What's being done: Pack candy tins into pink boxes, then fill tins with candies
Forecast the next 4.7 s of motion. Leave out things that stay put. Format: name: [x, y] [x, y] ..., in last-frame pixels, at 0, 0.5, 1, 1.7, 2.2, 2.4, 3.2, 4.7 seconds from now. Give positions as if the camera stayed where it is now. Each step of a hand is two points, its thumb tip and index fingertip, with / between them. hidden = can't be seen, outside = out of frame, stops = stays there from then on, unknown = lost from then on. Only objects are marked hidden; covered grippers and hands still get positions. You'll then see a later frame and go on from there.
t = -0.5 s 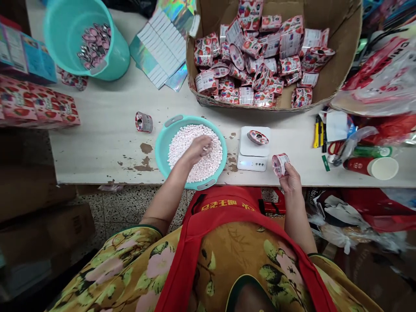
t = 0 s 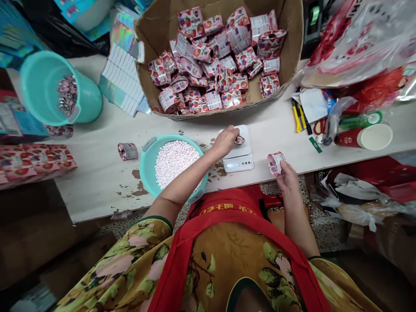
strawberry-print candy tin: [239, 140] [239, 140] [236, 137] [121, 166] [124, 169] stops
strawberry-print candy tin: [276, 164] [277, 162] [272, 167] [224, 162] [189, 162] [187, 164] [177, 168] [180, 167]
left hand: [232, 138]/[237, 139] [218, 130]/[217, 129] [231, 139]/[232, 140] [123, 164]/[126, 165] [184, 159]/[182, 161] [167, 159]/[170, 164] [141, 157]/[153, 166] [129, 154]/[146, 157]
right hand: [280, 161]/[280, 159] [279, 161]/[281, 158] [278, 163]/[279, 161] [222, 160]/[228, 151] [184, 170]/[188, 157] [183, 171]/[183, 160] [172, 176]/[172, 166] [166, 175]/[168, 163]

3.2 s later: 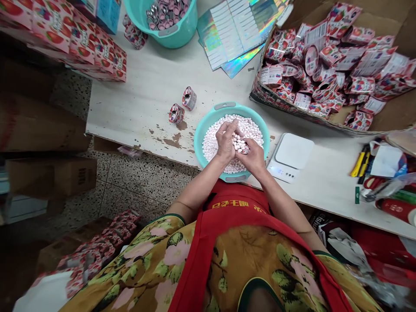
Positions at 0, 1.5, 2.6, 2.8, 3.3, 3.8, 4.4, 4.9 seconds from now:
strawberry-print candy tin: [242, 146] [251, 148] [297, 150] stops
strawberry-print candy tin: hidden hidden [327, 89] [339, 87] [251, 149] [243, 145] [247, 145] [253, 150]
left hand: [238, 118]/[236, 133] [245, 111]/[251, 122] [228, 127]/[229, 132] [223, 123]/[227, 129] [237, 115]/[238, 131] [240, 116]/[239, 129] [243, 113]/[246, 122] [236, 118]/[236, 122]
right hand: [235, 151]/[238, 142] [242, 148]/[246, 138] [316, 92]/[332, 82] [335, 83]/[340, 84] [243, 153]/[245, 142] [236, 148]/[239, 138] [239, 148]/[243, 140] [246, 154]/[250, 143]

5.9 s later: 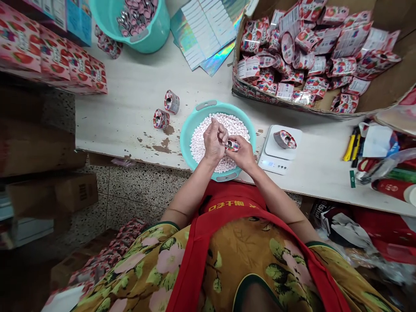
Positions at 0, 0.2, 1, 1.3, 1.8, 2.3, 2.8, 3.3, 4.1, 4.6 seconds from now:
strawberry-print candy tin: [285, 140] [285, 140] [285, 140] [287, 137] [184, 96] [171, 102] stops
strawberry-print candy tin: [232, 146] [234, 145] [292, 160] [311, 161] [288, 139] stops
strawberry-print candy tin: [248, 68] [248, 68] [248, 68] [248, 68] [248, 68] [252, 67] [252, 138] [224, 148] [230, 142] [235, 142]
left hand: [213, 112]/[220, 131] [221, 113]/[227, 132] [294, 118]/[291, 122] [284, 139]/[288, 133] [190, 93]/[183, 93] [220, 135]/[211, 130] [226, 131]/[221, 134] [206, 123]/[210, 132] [217, 111]/[221, 127] [223, 110]/[226, 128]
right hand: [227, 150]/[225, 140] [229, 149]/[229, 139] [288, 160]/[294, 150] [305, 160]/[316, 152] [300, 112]/[308, 103] [257, 54]/[260, 60] [246, 140]/[251, 129] [219, 153]/[222, 145] [223, 146]/[225, 137] [227, 146]/[229, 138]

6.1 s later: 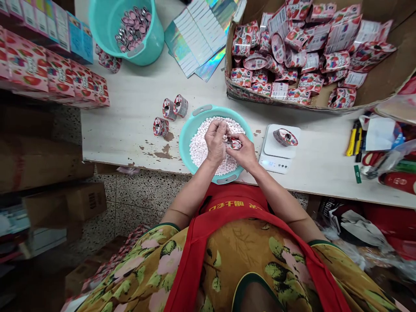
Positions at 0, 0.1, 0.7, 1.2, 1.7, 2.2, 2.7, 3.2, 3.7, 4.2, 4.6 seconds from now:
strawberry-print candy tin: [285, 138] [285, 138] [285, 138] [285, 138] [285, 138] [285, 138] [285, 138] [285, 138] [285, 138] [284, 140] [182, 85]
strawberry-print candy tin: [234, 144] [234, 144] [235, 144] [264, 157] [311, 165] [321, 167] [323, 169] [320, 169] [314, 172] [310, 165] [286, 142]
left hand: [225, 119]/[225, 130] [227, 118]/[226, 129] [233, 120]/[231, 128] [232, 144]/[232, 140] [227, 133]/[223, 137] [278, 138]/[279, 140] [283, 139]/[290, 140] [274, 130]/[275, 130] [280, 136]/[282, 135] [286, 144]/[293, 141] [195, 85]/[191, 89]
right hand: [226, 147]/[228, 138] [226, 147]/[228, 138] [228, 147]/[230, 139] [258, 162]/[264, 152] [305, 166]/[316, 161] [319, 167]/[328, 162] [323, 169]/[330, 165] [318, 169]/[326, 165] [310, 172]/[320, 169] [307, 166]/[316, 162] [284, 145]/[291, 139]

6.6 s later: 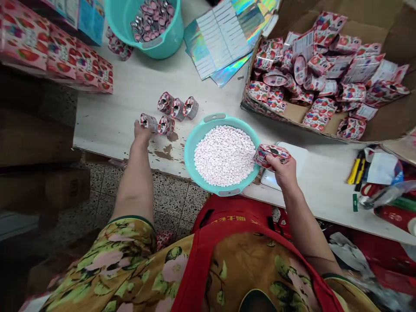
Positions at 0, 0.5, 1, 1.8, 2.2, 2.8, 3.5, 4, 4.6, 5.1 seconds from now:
strawberry-print candy tin: [272, 156] [266, 160] [242, 165] [237, 160] [240, 160] [241, 156] [244, 159] [280, 160] [292, 160] [292, 160]
strawberry-print candy tin: [362, 67] [362, 67] [362, 67] [362, 67] [362, 67] [362, 67] [362, 67] [362, 67] [362, 67] [403, 89]
left hand: [164, 122]/[165, 111] [245, 162]/[245, 155] [227, 146]/[226, 151] [230, 131]/[228, 145] [232, 130]/[231, 140] [237, 128]/[233, 139] [228, 137]/[229, 139] [239, 154]/[235, 155] [245, 158]/[241, 159] [224, 139]/[229, 146]
right hand: [266, 157]/[271, 148] [258, 164]/[264, 152] [234, 169]/[238, 160] [231, 165]/[233, 155] [232, 164]/[234, 155] [235, 161]/[235, 152] [236, 167]/[241, 154] [273, 161]/[281, 152] unknown

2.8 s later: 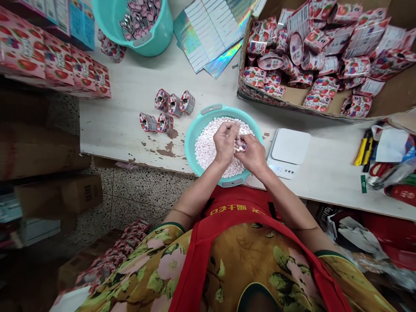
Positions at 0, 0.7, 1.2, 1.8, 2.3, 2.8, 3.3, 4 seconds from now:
strawberry-print candy tin: [240, 145] [244, 147] [280, 145] [293, 145] stops
strawberry-print candy tin: [366, 35] [366, 35] [366, 35] [366, 35] [410, 55] [251, 153] [234, 153] [238, 152]
left hand: [233, 114]/[231, 127] [226, 127]/[227, 129] [240, 145]/[236, 146] [246, 148]/[242, 149] [223, 130]/[229, 137] [218, 124]/[223, 135] [223, 126]/[224, 138] [228, 119]/[231, 133]
right hand: [235, 150]/[234, 141] [236, 155]/[240, 142] [273, 146]/[281, 137] unknown

